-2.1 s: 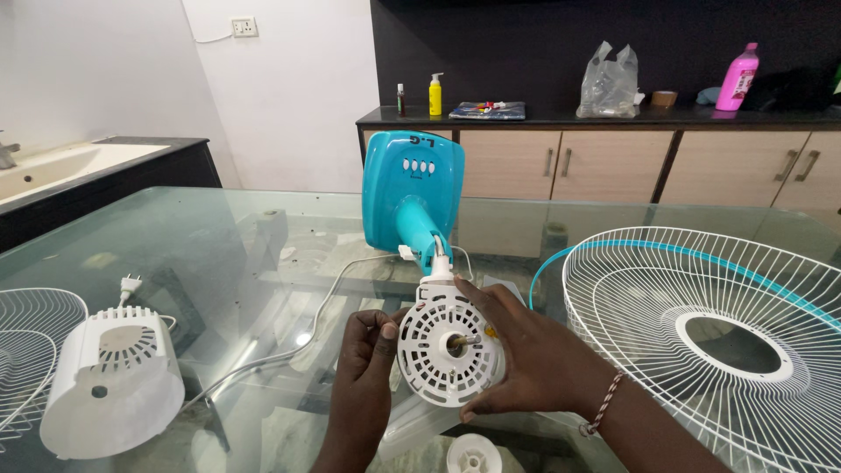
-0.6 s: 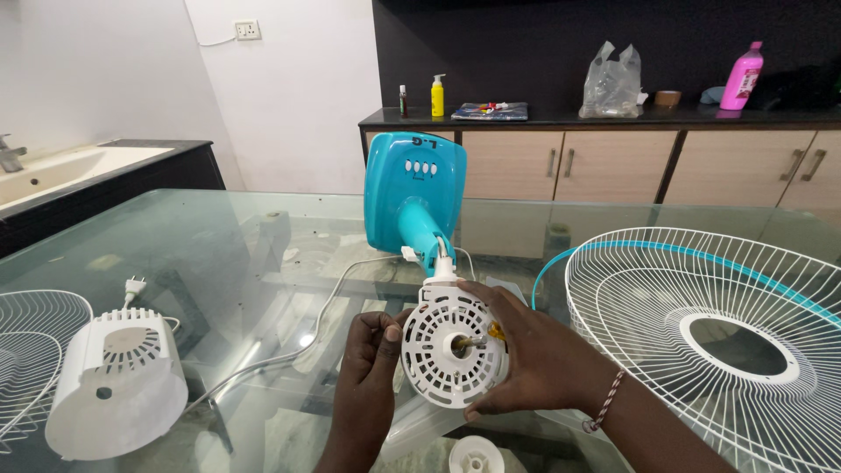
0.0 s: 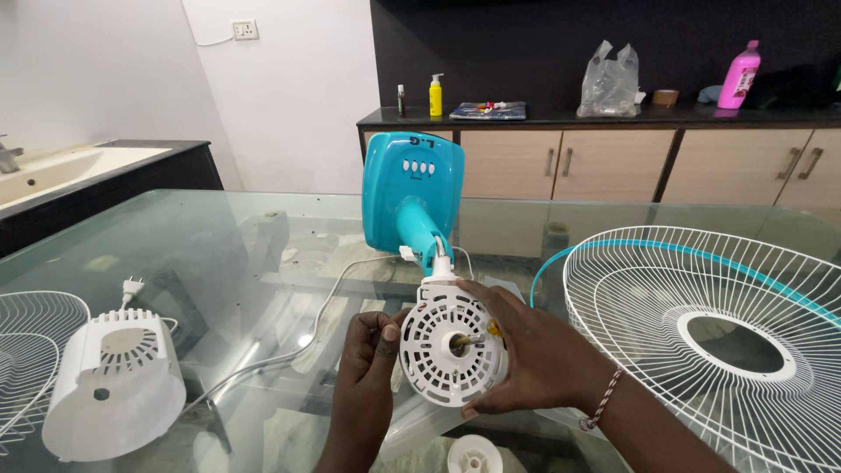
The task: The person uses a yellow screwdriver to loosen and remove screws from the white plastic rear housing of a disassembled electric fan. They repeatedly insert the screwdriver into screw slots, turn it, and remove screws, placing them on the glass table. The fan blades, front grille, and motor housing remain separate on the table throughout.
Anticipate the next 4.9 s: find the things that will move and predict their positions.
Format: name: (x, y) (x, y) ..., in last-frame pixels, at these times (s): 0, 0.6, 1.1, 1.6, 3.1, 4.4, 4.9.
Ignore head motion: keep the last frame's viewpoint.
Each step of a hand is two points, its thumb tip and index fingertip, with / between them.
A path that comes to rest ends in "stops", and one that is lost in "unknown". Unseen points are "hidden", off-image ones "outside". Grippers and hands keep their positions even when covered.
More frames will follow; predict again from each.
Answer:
yellow screwdriver: (494, 328) (496, 333) (494, 344) (499, 350) stops
left hand: (392, 327)/(399, 327) (391, 326)/(401, 328) (390, 326)/(397, 327) (386, 325)/(394, 324) (403, 329)/(406, 319) (422, 334)/(420, 318) (421, 357)/(415, 347)
right hand: (470, 419)/(458, 280) (472, 415)/(465, 275) (467, 409)/(467, 286) (468, 408)/(472, 299) (468, 407)/(468, 302) stops

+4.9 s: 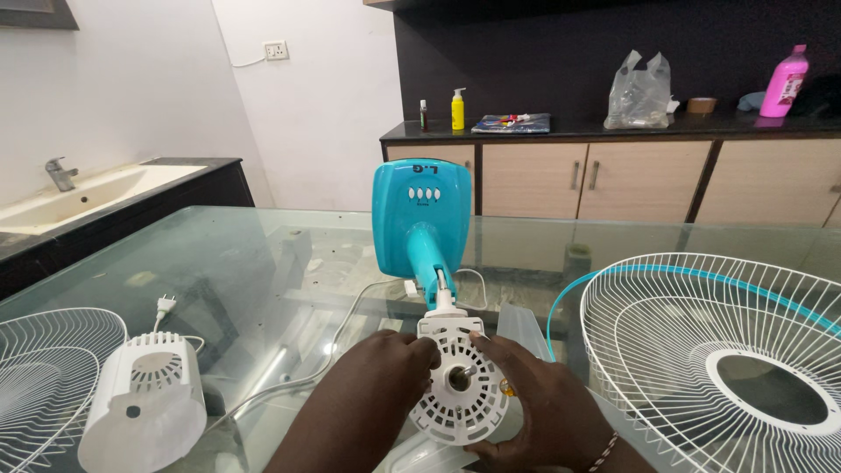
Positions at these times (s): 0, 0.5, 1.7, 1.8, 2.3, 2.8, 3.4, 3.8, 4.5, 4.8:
yellow screwdriver: (507, 388) (506, 387) (502, 387) (503, 385) (503, 386) (506, 385) (505, 385) (510, 387) (514, 393) (520, 409)
left hand: (427, 390)/(422, 380) (432, 383)/(431, 381) (434, 376)/(429, 349) (436, 372)/(431, 345) (426, 368)/(423, 337) (428, 362)/(419, 336) (428, 368)/(426, 341) (431, 371)/(430, 330) stops
right hand: (470, 447)/(475, 337) (473, 447)/(476, 335) (471, 446)/(474, 335) (469, 448)/(475, 335) (471, 448)/(475, 332) (473, 446)/(475, 331) (473, 447)/(474, 330) (472, 447)/(476, 333) (475, 451)/(486, 329) (472, 461)/(498, 343)

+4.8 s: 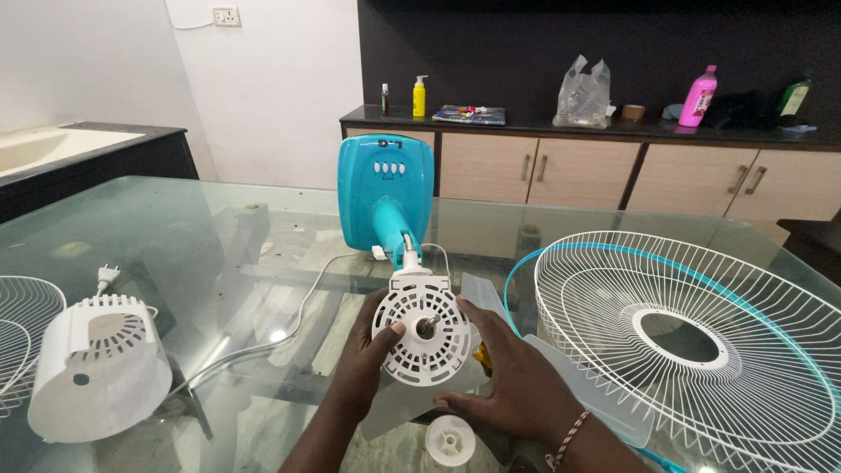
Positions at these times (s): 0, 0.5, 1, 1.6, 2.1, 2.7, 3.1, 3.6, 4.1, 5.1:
yellow screwdriver: (482, 356) (530, 330) (446, 325) (429, 319) (401, 312) (404, 319) (398, 324) (390, 330) (405, 332) (404, 317)
left hand: (401, 327)/(401, 292) (399, 326)/(400, 294) (396, 326)/(400, 294) (390, 325)/(400, 292) (376, 312)/(398, 289) (376, 312)/(399, 292) (382, 314)/(391, 285) stops
right hand: (439, 402)/(464, 300) (547, 311)/(544, 287) (446, 331)/(451, 297) (420, 324)/(430, 293) (391, 326)/(383, 276) (415, 326)/(402, 300) (384, 325)/(368, 303) (393, 330)/(394, 308) (398, 331)/(443, 335) (381, 332)/(423, 339)

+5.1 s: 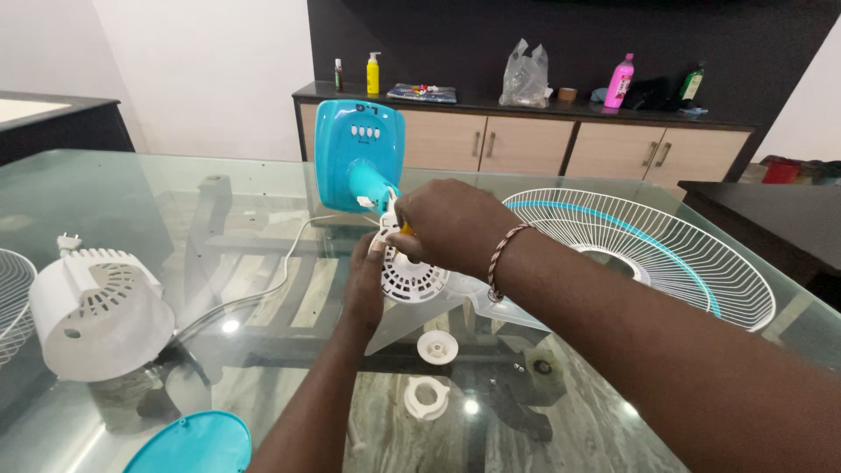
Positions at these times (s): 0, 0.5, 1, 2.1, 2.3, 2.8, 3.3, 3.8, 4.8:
yellow screwdriver: (406, 230) (400, 249) (411, 228) (401, 244) (410, 236) (408, 241) (404, 241) (392, 225) (392, 223)
right hand: (389, 241)/(421, 248) (397, 258)/(400, 234) (408, 236)/(416, 228) (387, 224)/(420, 244) (399, 245)/(406, 229) (405, 254)/(428, 246) (403, 258)/(410, 233) (379, 236)/(417, 238) (377, 225)/(416, 237)

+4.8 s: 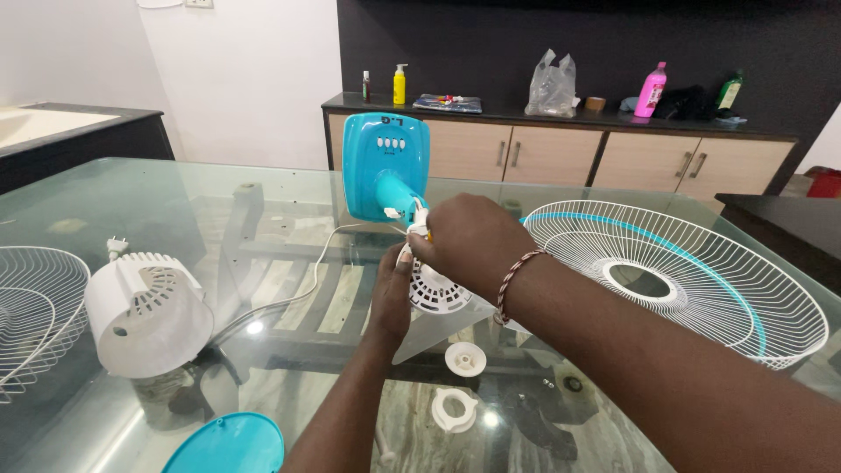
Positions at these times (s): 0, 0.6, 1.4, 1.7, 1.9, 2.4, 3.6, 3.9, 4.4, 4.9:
yellow screwdriver: (426, 236) (436, 258) hidden hidden hidden hidden (434, 264) (450, 258) (477, 249) (501, 240)
right hand: (411, 239)/(449, 252) (442, 274)/(431, 255) (440, 265)/(456, 250) (436, 255)/(446, 250) (434, 256)/(443, 247) (435, 259)/(438, 253) (438, 273)/(444, 248) (434, 269)/(434, 253) (433, 259)/(451, 262) (511, 254)/(513, 238)

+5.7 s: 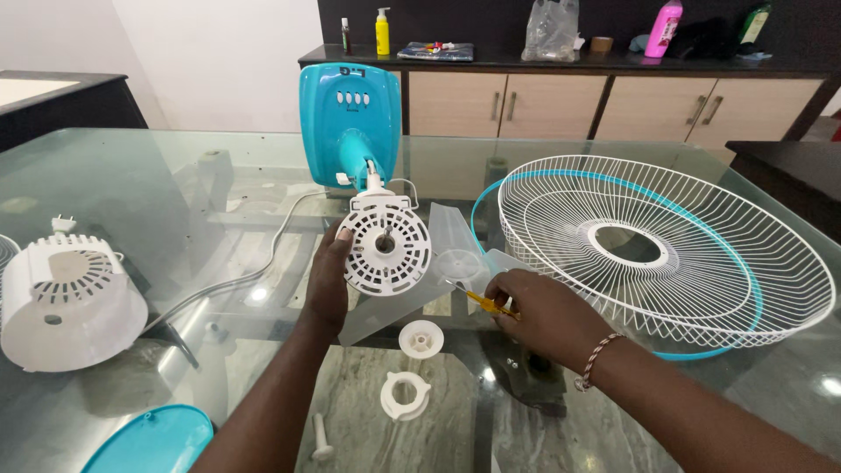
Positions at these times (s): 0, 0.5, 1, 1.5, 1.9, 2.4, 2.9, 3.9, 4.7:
yellow screwdriver: (486, 304) (488, 341) stops
right hand: (498, 320)/(497, 301) outside/(553, 470) outside outside outside (478, 227)/(481, 227) (410, 237)/(413, 227) (422, 228)/(422, 221) (411, 235)/(416, 215)

